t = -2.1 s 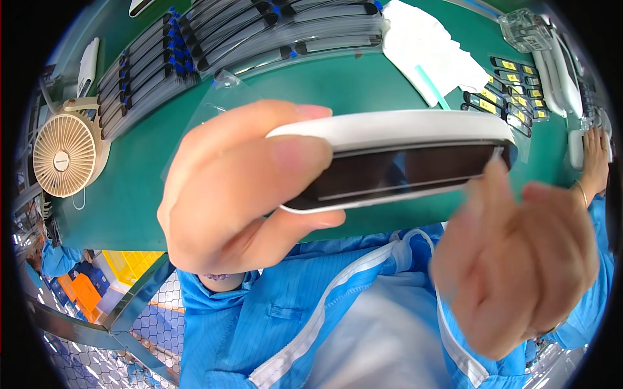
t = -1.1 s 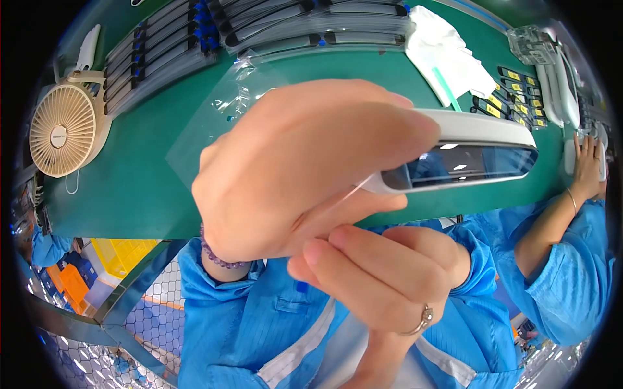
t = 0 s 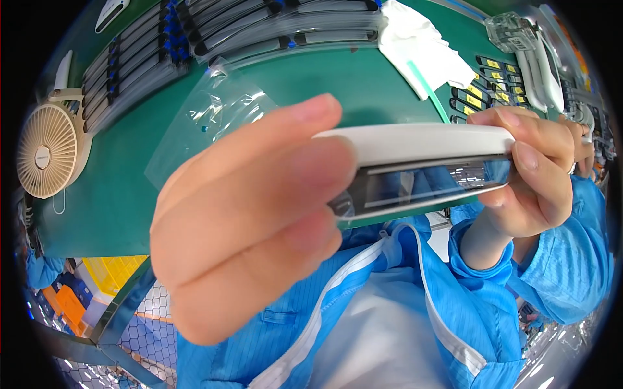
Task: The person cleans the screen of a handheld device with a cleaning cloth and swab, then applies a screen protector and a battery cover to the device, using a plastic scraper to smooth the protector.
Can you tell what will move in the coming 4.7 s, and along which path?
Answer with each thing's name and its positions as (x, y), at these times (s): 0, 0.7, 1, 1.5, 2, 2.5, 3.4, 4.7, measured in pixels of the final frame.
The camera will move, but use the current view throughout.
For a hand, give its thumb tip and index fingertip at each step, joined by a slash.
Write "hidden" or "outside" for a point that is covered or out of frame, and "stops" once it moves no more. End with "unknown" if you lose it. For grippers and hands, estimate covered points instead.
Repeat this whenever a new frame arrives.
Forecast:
white handheld device: (419, 160) (418, 150) (419, 149) (414, 149) (423, 149) (412, 150) (401, 132) (380, 130)
green cleaning swab with white tip: (429, 92) (413, 81) (420, 73) (436, 56) (574, 226) (553, 198) (548, 105) (542, 125)
black-rimmed screen cover: (423, 186) (433, 175) (434, 176) (425, 171) (439, 171) (428, 176) (453, 174) (448, 179)
clear backing film strip: (343, 209) (347, 224) (346, 226) (306, 272) hidden hidden hidden (337, 302)
left hand: (349, 265)/(309, 211) (318, 218)/(315, 242) (326, 212)/(346, 210) (356, 226)/(315, 223) (352, 228)/(319, 222) (335, 229)/(320, 245) (292, 218)/(276, 103) (286, 222)/(304, 92)
right hand: (479, 202)/(514, 135) (418, 100)/(427, 80) (408, 112)/(408, 80) (445, 87)/(432, 73) (606, 252)/(593, 220) (594, 223)/(575, 181) unknown

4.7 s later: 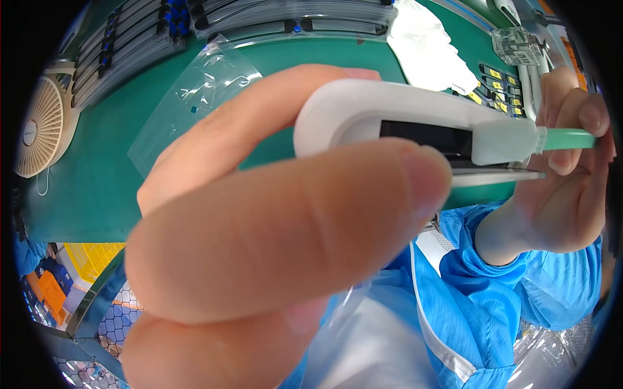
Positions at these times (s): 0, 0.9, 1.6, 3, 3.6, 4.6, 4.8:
white handheld device: (409, 119) (464, 134) (464, 137) (441, 165) (431, 161) stops
black-rimmed screen cover: (472, 176) (459, 176) (451, 169) (450, 193) (446, 182) (445, 187) (449, 188)
clear backing film strip: (350, 297) hidden hidden hidden (384, 228) (480, 267) (443, 276)
left hand: (298, 206)/(329, 69) (374, 207)/(305, 4) (232, 277)/(98, 191) (370, 317)/(397, 299) (369, 282)/(371, 346) (343, 263)/(55, 319) (273, 271)/(112, 269)

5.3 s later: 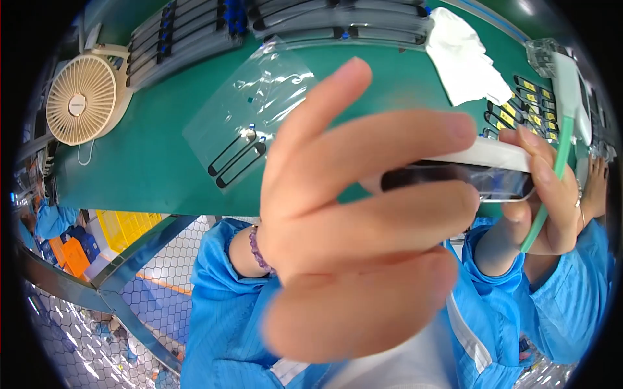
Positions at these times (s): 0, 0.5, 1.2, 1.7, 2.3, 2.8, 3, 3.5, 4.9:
white handheld device: (458, 165) (386, 127) (393, 96) (338, 93) outside outside stops
white handheld device: hidden (584, 104) (584, 104) (584, 104) (584, 104) (584, 104) (584, 104) (584, 104) (457, 238)
green cleaning swab with white tip: (564, 148) (499, 128) (532, 106) (463, 110) (438, 79) (438, 79) (442, 70) (427, 95) (512, 113)
black-rimmed screen cover: (462, 179) (416, 166) (430, 139) outside outside outside outside outside hidden
left hand: (438, 279)/(462, 279) (400, 211)/(402, 236) (409, 187)/(445, 194) (392, 132)/(446, 31) unknown
right hand: (503, 225)/(524, 152) (480, 182)/(518, 181) (535, 145)/(537, 96) (442, 135)/(476, 89) (435, 213)/(419, 206) (445, 219)/(446, 213) (473, 115)/(477, 113) (459, 105)/(464, 104) (500, 271)/(404, 158)

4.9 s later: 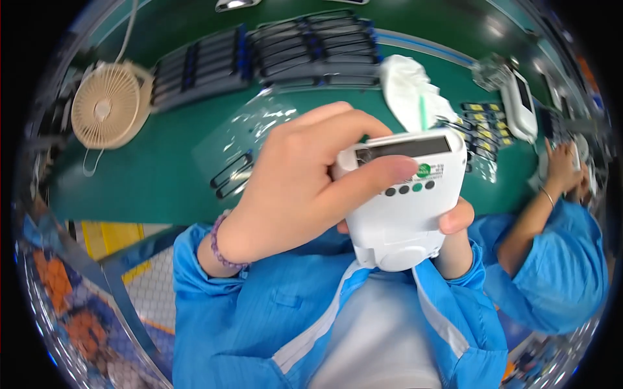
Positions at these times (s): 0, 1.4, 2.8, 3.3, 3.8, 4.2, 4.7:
white handheld device: (401, 194) (450, 195) (385, 176) (393, 176) (401, 177) (395, 173) (398, 173)
green cleaning swab with white tip: (423, 115) (423, 115) (522, 125) (470, 179) (510, 189) (492, 186) (477, 174)
left hand: (391, 172)/(388, 149) (257, 145)/(221, 129) (394, 205)/(365, 135) (387, 191)/(372, 144) (384, 197)/(374, 150) (392, 190)/(376, 143) (403, 199)/(381, 136)
right hand: (449, 226)/(366, 164) (469, 261)/(453, 159) (523, 140)/(515, 113) (517, 204)/(484, 169) (523, 219)/(518, 200) (505, 206)/(502, 187) (471, 177)/(470, 158)

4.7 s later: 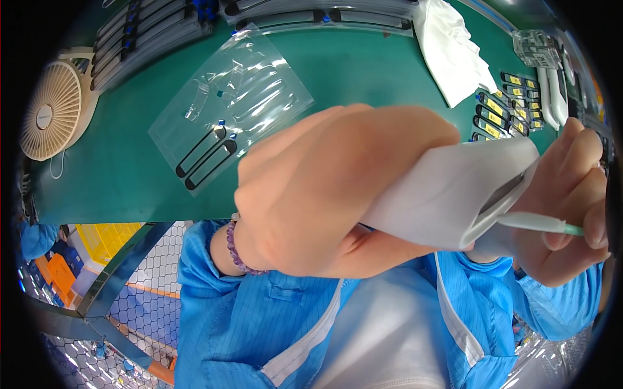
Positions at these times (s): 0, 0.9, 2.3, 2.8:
white handheld device: (456, 193) (454, 196) (433, 199) hidden
green cleaning swab with white tip: (557, 227) (547, 224) (564, 232) (530, 228)
left hand: (455, 232)/(443, 127) (432, 218)/(434, 148) (446, 226)/(429, 143) unknown
right hand: (544, 218)/(559, 205) (542, 230)/(565, 228) unknown

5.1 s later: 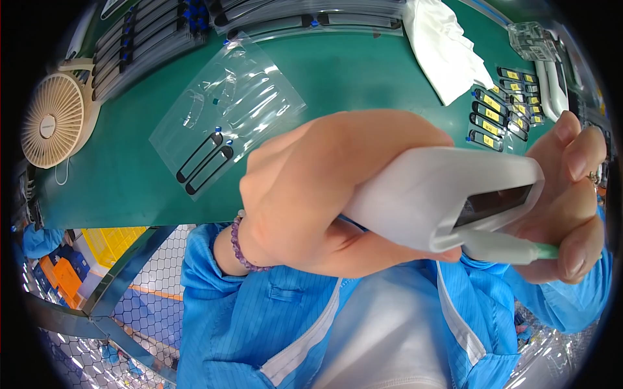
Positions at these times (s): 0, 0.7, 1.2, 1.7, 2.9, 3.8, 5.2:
white handheld device: (446, 196) (445, 198) (443, 202) (446, 210) (387, 114) (387, 114) (401, 114)
green cleaning swab with white tip: (533, 252) (540, 231) (603, 203) (588, 209) (462, 69) stops
black-rimmed screen cover: (200, 157) (200, 157) (200, 157) (200, 157) (183, 170) (192, 201) (513, 137)
clear plastic sheet: (228, 112) (228, 112) (228, 112) (228, 112) (239, 111) (246, 122) (246, 122)
left hand: (458, 238)/(449, 137) (455, 250)/(462, 145) (420, 258)/(436, 170) (410, 259)/(440, 191) (188, 139)/(181, 133) (180, 134)/(196, 119) (385, 132)/(368, 19)
right hand: (557, 293)/(547, 255) (571, 265)/(566, 253) (593, 239)/(577, 222) (591, 247)/(593, 218) (230, 168)/(210, 137) (243, 155)/(251, 151) (581, 157)/(565, 142)

